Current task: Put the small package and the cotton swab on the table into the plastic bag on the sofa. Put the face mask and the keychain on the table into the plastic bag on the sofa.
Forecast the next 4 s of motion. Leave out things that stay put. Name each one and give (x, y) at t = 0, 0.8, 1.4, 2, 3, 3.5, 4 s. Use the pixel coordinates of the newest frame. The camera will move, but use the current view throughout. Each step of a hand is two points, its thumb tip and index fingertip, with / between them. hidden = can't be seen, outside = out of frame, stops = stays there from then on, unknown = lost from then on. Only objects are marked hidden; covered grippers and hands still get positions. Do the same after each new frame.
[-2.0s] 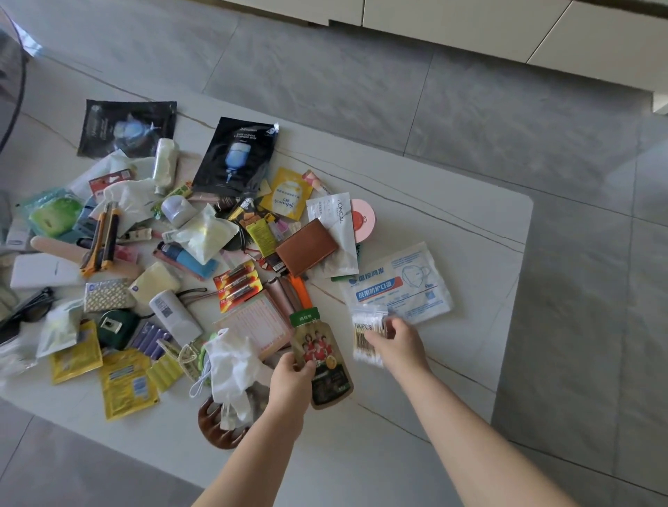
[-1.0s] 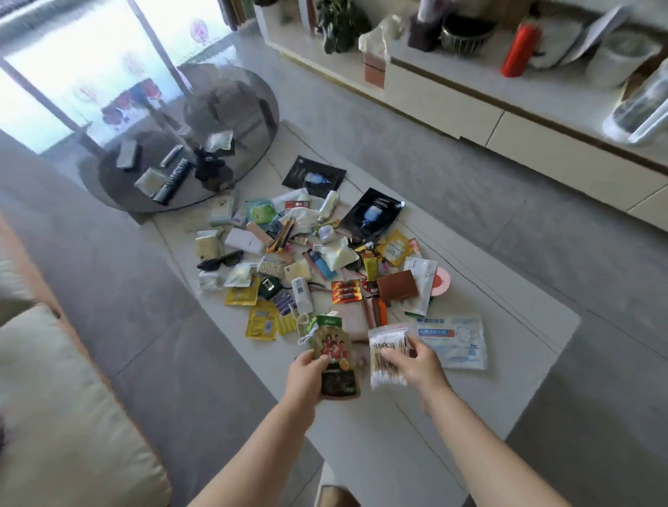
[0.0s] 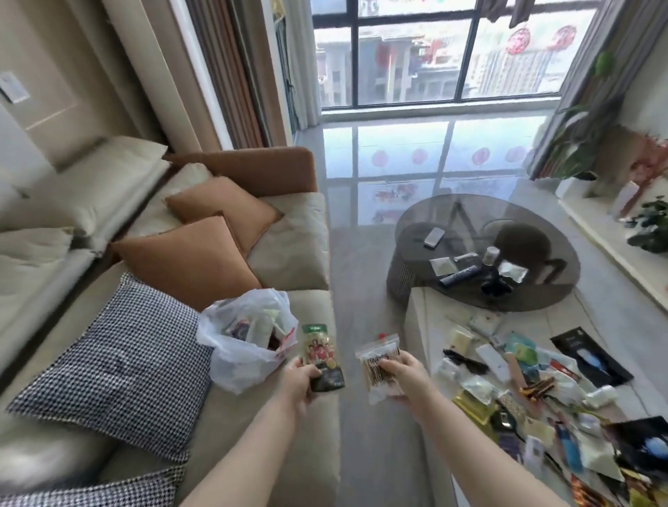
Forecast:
green and brown printed pouch: (323, 359) (255, 297) (240, 302) (232, 299) (282, 306) hidden hidden
clear pack of cotton swabs: (380, 367) (294, 295) (272, 303) (266, 309) hidden hidden hidden
left hand: (319, 377)/(322, 355) (256, 317)/(245, 319) (246, 327)/(243, 318) (252, 315)/(251, 314) (439, 347)/(433, 352) (538, 440)/(525, 442) (571, 505)/outside
right hand: (378, 364)/(381, 362) (292, 293)/(295, 293) (275, 303)/(275, 304) (277, 304)/(284, 302) (455, 356)/(456, 359) (591, 496)/(588, 500) outside

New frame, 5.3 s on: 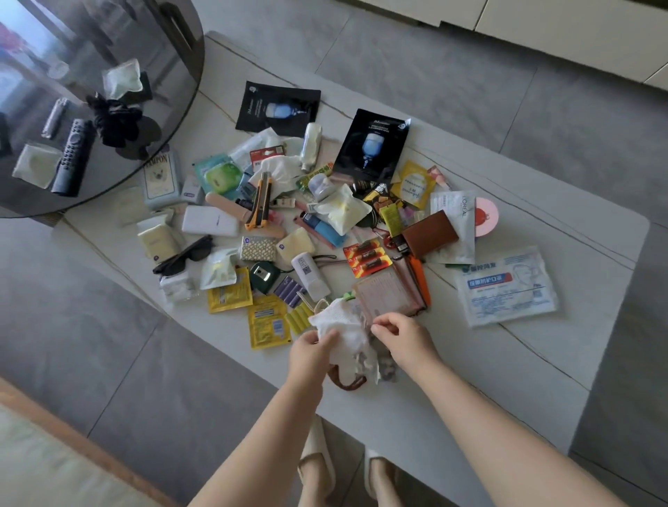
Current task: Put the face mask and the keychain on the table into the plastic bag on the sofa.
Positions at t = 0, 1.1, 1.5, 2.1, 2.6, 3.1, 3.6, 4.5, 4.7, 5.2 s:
white glove: (342, 329) (303, 348) (301, 346) (310, 333) (315, 307) (323, 294) (325, 293) (88, 425) outside hidden
coiled white cable: hidden (334, 335) (382, 330) (364, 332) (370, 319) (370, 312) (369, 310) (221, 352) (47, 415) outside
long beige hair clip: hidden hidden (360, 341) (357, 336) (366, 351) (366, 345) (365, 344) (192, 411) outside outside
left hand: (335, 332)/(338, 339) (298, 351)/(303, 352) (299, 346)/(303, 348) (306, 330)/(306, 330) (318, 307)/(302, 306) (324, 299)/(318, 304) (323, 298)/(319, 297) (110, 424)/(125, 416) outside unknown
right hand: (374, 326)/(372, 323) (346, 334)/(337, 317) (379, 334)/(381, 335) (357, 340)/(362, 345) (361, 328)/(362, 329) (360, 321)/(361, 322) (359, 320)/(360, 321) (195, 408)/(184, 397) (7, 505)/outside outside

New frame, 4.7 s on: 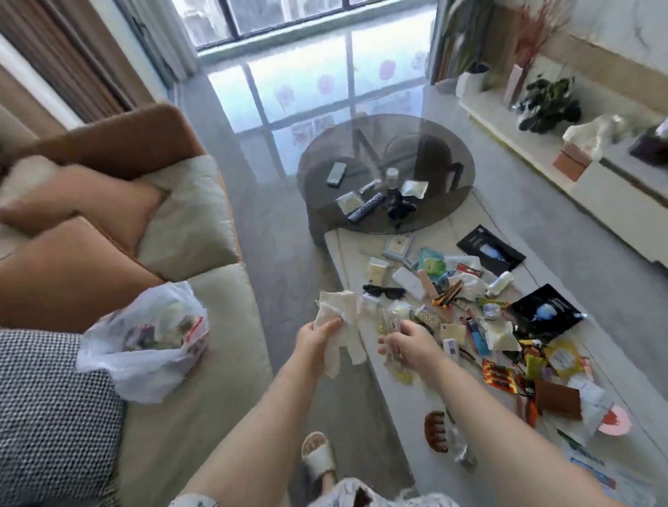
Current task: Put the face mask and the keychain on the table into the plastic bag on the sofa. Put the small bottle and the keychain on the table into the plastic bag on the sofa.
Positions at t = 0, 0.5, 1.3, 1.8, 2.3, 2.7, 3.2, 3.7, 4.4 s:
white glove: (339, 322) (171, 300) (113, 313) (142, 332) (122, 305) hidden hidden hidden hidden
coiled white cable: (392, 325) (236, 278) (146, 278) hidden hidden hidden hidden hidden hidden
long beige hair clip: (389, 342) (238, 294) (149, 284) hidden hidden hidden hidden hidden hidden
left hand: (340, 324)/(339, 327) (163, 296)/(168, 299) (110, 316)/(107, 320) (135, 333)/(132, 348) (135, 306)/(140, 303) (190, 276)/(195, 280) (309, 305)/(305, 316) (424, 389)/(417, 393) (449, 426)/(445, 427)
right hand: (388, 342)/(383, 333) (240, 299)/(232, 293) (161, 286)/(152, 283) (154, 310)/(156, 309) (155, 292)/(165, 288) (197, 268)/(204, 267) (326, 308)/(335, 309) (482, 423)/(485, 423) (501, 467)/(510, 468)

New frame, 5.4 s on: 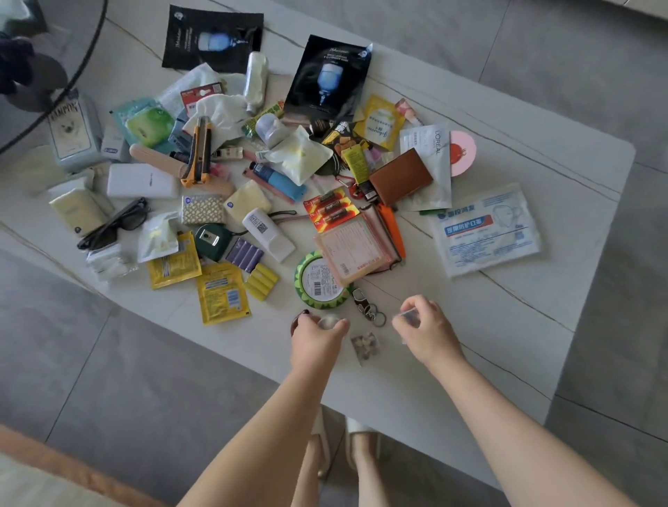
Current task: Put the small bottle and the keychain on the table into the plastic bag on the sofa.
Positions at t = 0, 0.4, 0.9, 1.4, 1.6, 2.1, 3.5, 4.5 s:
brown wide-tooth massage comb: (302, 322) (302, 322) (302, 322) (314, 339) (316, 340) (268, 357) hidden outside
small round clear container: (329, 323) (300, 356) (290, 354) (301, 345) (304, 342) (262, 348) hidden outside
clear square pill box: (410, 317) (389, 381) (364, 374) (344, 371) (343, 371) (331, 376) outside hidden
small clear bottle with white lid: (364, 347) (364, 347) (360, 334) (338, 322) (338, 323) (303, 320) hidden outside
left hand: (347, 318)/(324, 322) (312, 335)/(299, 342) (302, 337)/(286, 342) (312, 327)/(296, 334) (316, 324)/(301, 329) (273, 321)/(277, 323) unknown
right hand: (396, 320)/(400, 315) (381, 334)/(388, 351) (352, 339)/(375, 334) (337, 321)/(341, 331) (337, 322)/(339, 333) (302, 323)/(309, 323) unknown

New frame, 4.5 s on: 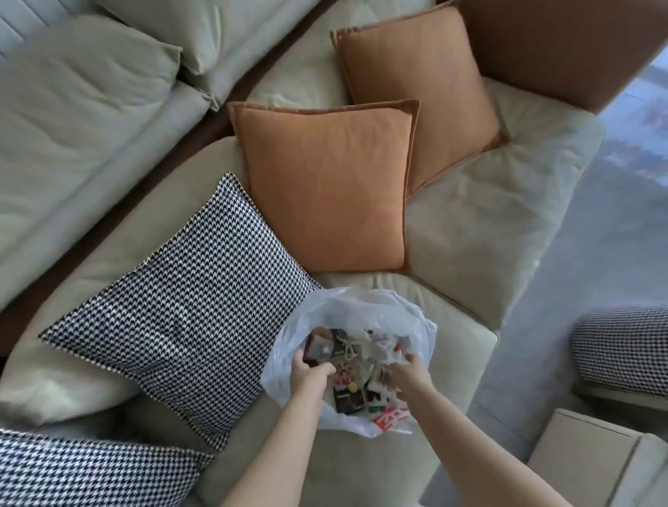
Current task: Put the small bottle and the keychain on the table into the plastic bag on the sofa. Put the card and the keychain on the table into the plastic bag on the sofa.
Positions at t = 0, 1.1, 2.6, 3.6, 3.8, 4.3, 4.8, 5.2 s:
left hand: (332, 369)/(301, 348) outside outside outside outside outside outside outside
right hand: (389, 359)/(396, 345) outside outside outside outside outside outside outside

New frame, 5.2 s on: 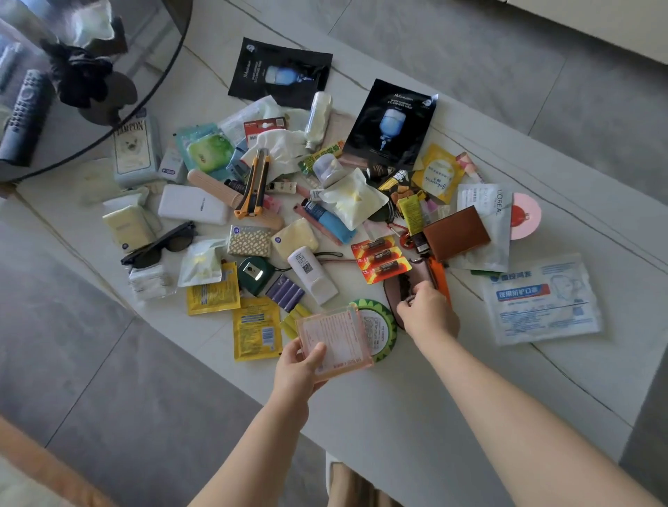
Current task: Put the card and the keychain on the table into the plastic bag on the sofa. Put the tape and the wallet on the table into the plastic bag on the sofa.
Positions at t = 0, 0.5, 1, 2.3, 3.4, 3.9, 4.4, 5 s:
pink card packet: (334, 343) (333, 346) (310, 384) outside outside outside outside hidden
metal keychain: (409, 301) (407, 293) (457, 403) hidden hidden hidden hidden hidden
black and silver corkscrew: (405, 286) (400, 288) (437, 372) hidden outside outside outside hidden
left hand: (320, 343)/(315, 336) (318, 351)/(314, 345) (292, 416)/(285, 400) unknown
right hand: (405, 298)/(416, 293) (391, 298)/(409, 290) (427, 357)/(420, 382) unknown

